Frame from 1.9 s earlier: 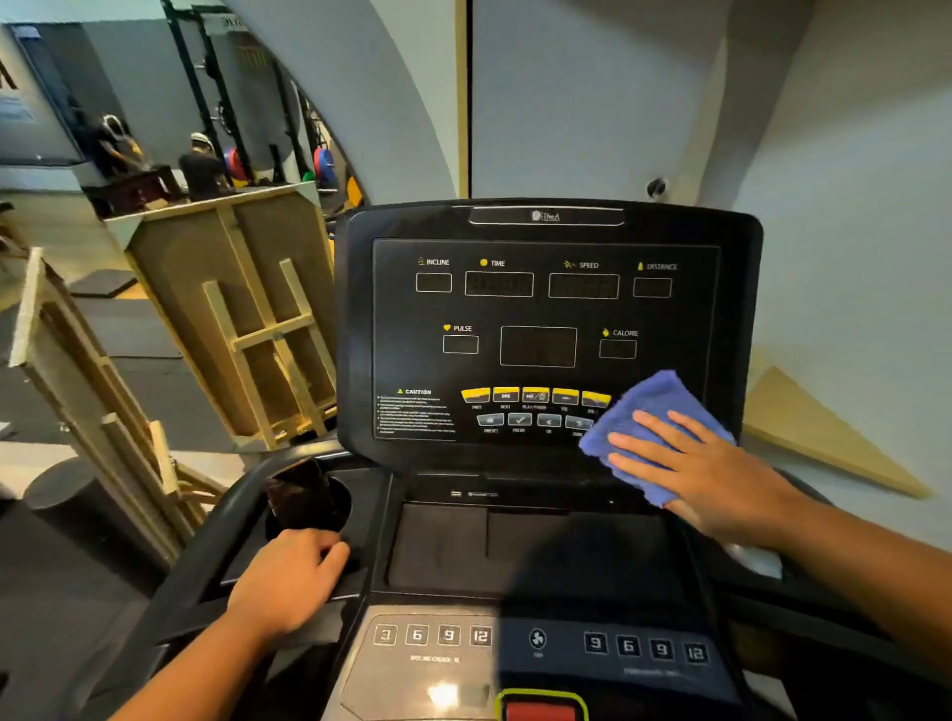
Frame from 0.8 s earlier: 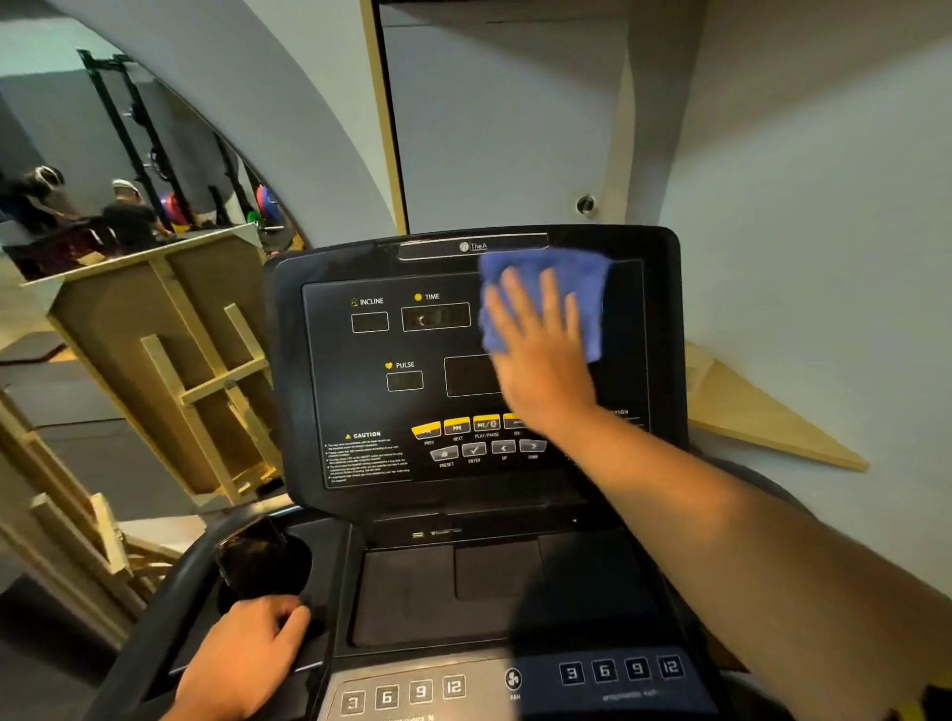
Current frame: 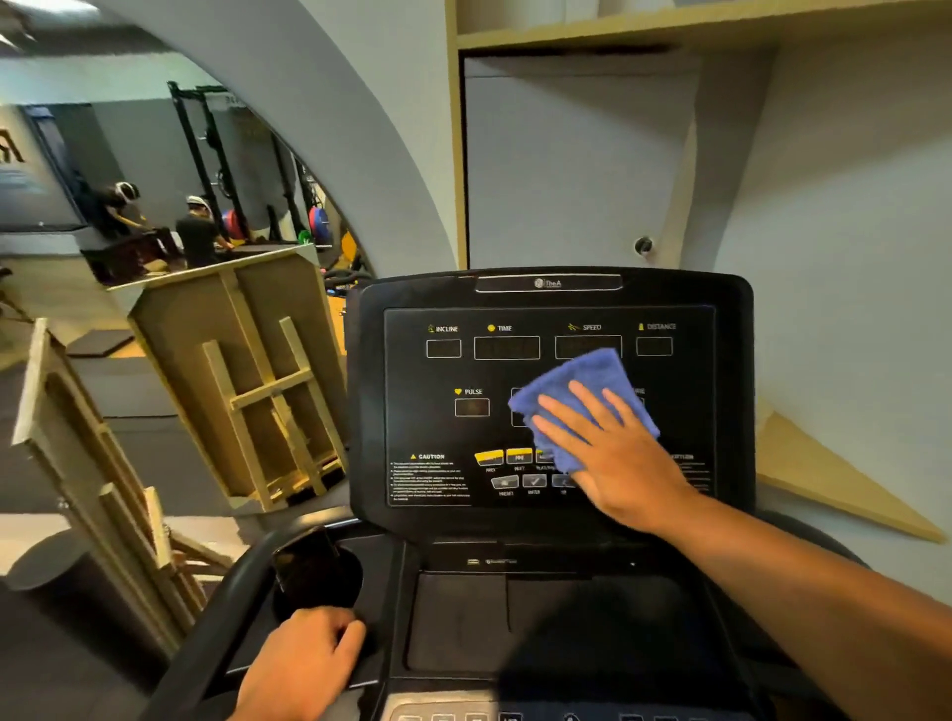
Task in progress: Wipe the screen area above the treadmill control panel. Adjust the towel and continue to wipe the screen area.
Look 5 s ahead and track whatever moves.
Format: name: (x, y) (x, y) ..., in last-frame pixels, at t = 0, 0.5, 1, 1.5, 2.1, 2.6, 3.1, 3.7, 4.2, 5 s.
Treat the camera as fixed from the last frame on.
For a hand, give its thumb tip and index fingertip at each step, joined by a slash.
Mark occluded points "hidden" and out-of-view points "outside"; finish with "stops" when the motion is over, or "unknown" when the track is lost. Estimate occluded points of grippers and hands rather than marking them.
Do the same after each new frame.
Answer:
blue cleaning towel: (583, 406) (497, 385) (444, 324) (462, 315) (458, 544) (599, 634) (697, 606) (673, 638) outside (621, 625)
left hand: (364, 618)/(358, 651) (360, 614)/(351, 635) (357, 613)/(341, 640) (358, 611)/(345, 632) (391, 565)/(399, 561) (546, 530)/(544, 527) (717, 684)/(684, 620) (616, 584)/(631, 580) (701, 631)/(727, 591) (574, 572)/(534, 503)
right hand: (565, 460)/(540, 410) (480, 439)/(457, 389) (419, 377)/(406, 324) (422, 351)/(422, 299) (463, 504)/(445, 530) (664, 565)/(606, 543) (722, 618)/(656, 576) (699, 652)/(656, 592) (738, 575)/(684, 549) (684, 617)/(691, 547)

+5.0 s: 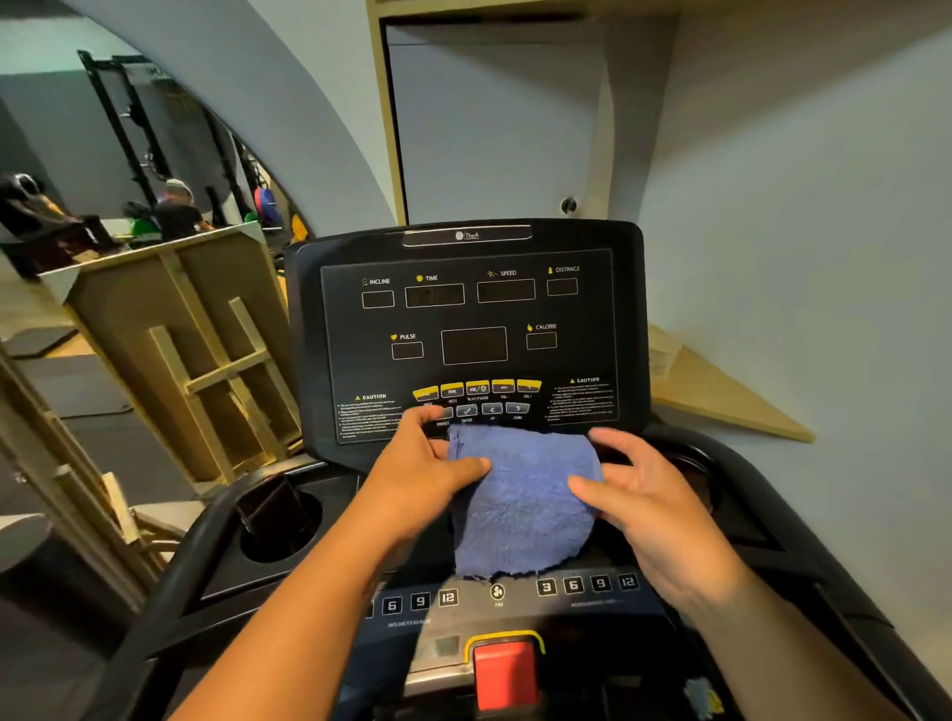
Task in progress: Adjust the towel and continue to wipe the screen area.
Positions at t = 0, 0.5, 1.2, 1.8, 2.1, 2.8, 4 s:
blue cleaning towel: (524, 498) (535, 487) (549, 467) (658, 270) (568, 291) (447, 331) (387, 397)
left hand: (485, 461)/(454, 414) (486, 450)/(493, 448) (502, 382)/(514, 391) (312, 520)/(321, 512) (321, 536)/(314, 554) (321, 518)/(315, 553) (318, 523)/(314, 557)
right hand: (571, 486)/(580, 436) (574, 464)/(577, 470) (588, 413)/(539, 407) (636, 290)/(637, 289) (505, 313)/(547, 273) (420, 385)/(421, 324) (391, 452)/(362, 406)

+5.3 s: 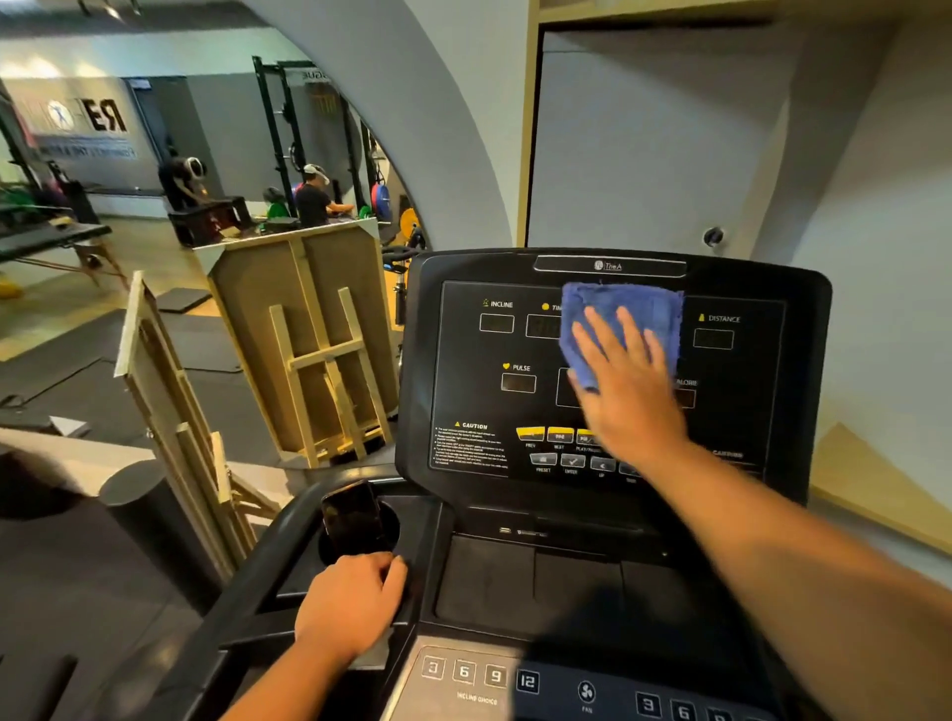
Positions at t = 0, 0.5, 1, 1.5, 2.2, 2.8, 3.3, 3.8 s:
blue cleaning towel: (622, 330) (675, 318) (776, 370) (794, 324) (750, 329) (540, 393) (572, 417) (546, 471)
left hand: (400, 551)/(390, 595) (398, 549)/(388, 591) (400, 551)/(398, 590) (403, 550)/(412, 574) (408, 550)/(407, 580) (401, 552)/(390, 591) stops
right hand: (575, 373)/(582, 322) (627, 365)/(625, 316) (712, 401)/(738, 353) (730, 362)/(751, 315) (675, 349)/(715, 310) (541, 447)/(514, 402) (501, 444)/(539, 392) (546, 527)/(515, 480)

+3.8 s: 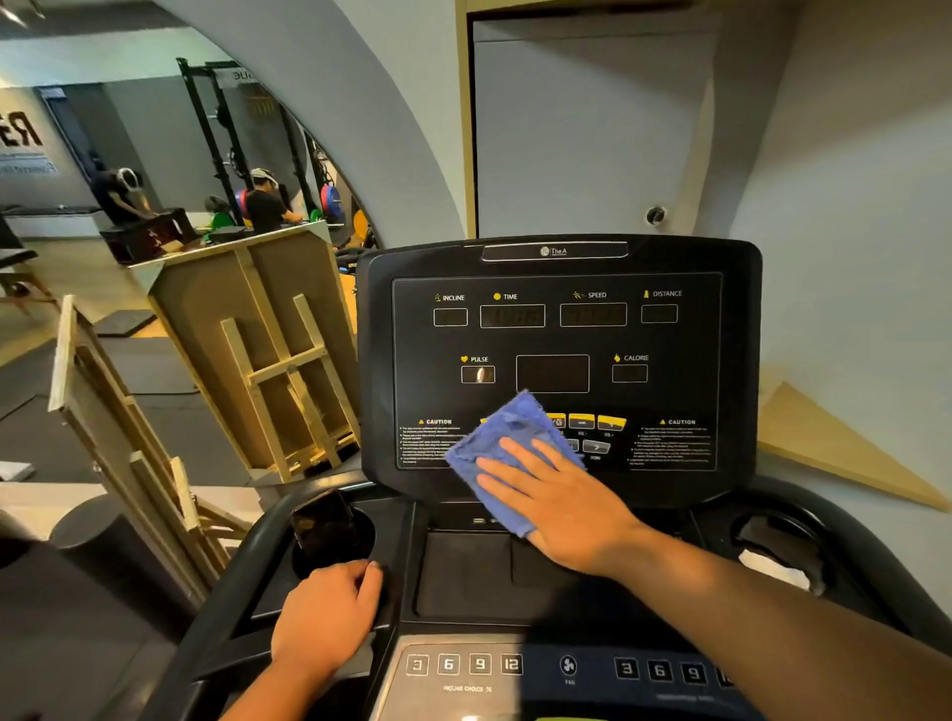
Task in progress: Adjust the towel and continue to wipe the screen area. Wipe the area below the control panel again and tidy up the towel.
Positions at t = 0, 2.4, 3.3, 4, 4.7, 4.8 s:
blue cleaning towel: (513, 458) outside (575, 672) (417, 708) (422, 708) (429, 693)
left hand: (374, 556)/(376, 597) outside (329, 704)/outside (328, 708)/outside (326, 707)/outside (326, 705)/outside
right hand: (518, 513)/(484, 471) outside outside/(546, 656) outside/(394, 711) outside/(383, 690) outside/(410, 666)

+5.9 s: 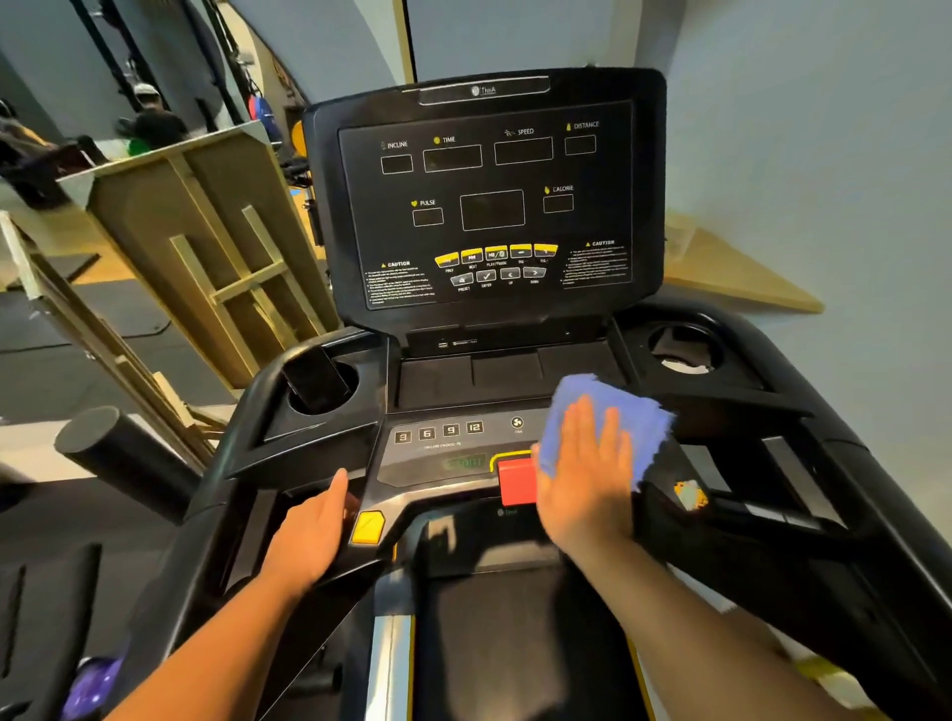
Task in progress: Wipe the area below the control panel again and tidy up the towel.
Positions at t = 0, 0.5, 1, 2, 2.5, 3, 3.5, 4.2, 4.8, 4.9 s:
blue cleaning towel: (604, 428) (666, 450) (685, 473) (625, 452) (564, 450) (429, 488) (562, 494) (661, 442) (824, 563) (822, 552)
left hand: (339, 472)/(362, 508) (341, 486)/(345, 487) (337, 483)/(348, 495) (341, 476)/(363, 518) (340, 472)/(362, 514) (339, 475)/(355, 509) (561, 440)/(568, 446) (597, 431)/(628, 411) (806, 500)/(847, 476) (816, 490)/(852, 481)
right hand: (546, 461)/(572, 420) (622, 499)/(657, 444) (640, 513)/(680, 467) (589, 503)/(596, 442) (543, 511)/(540, 448) (408, 561)/(396, 506) (552, 385)/(544, 420) (709, 446)/(687, 423) (836, 597)/(856, 575) (834, 583)/(858, 569)

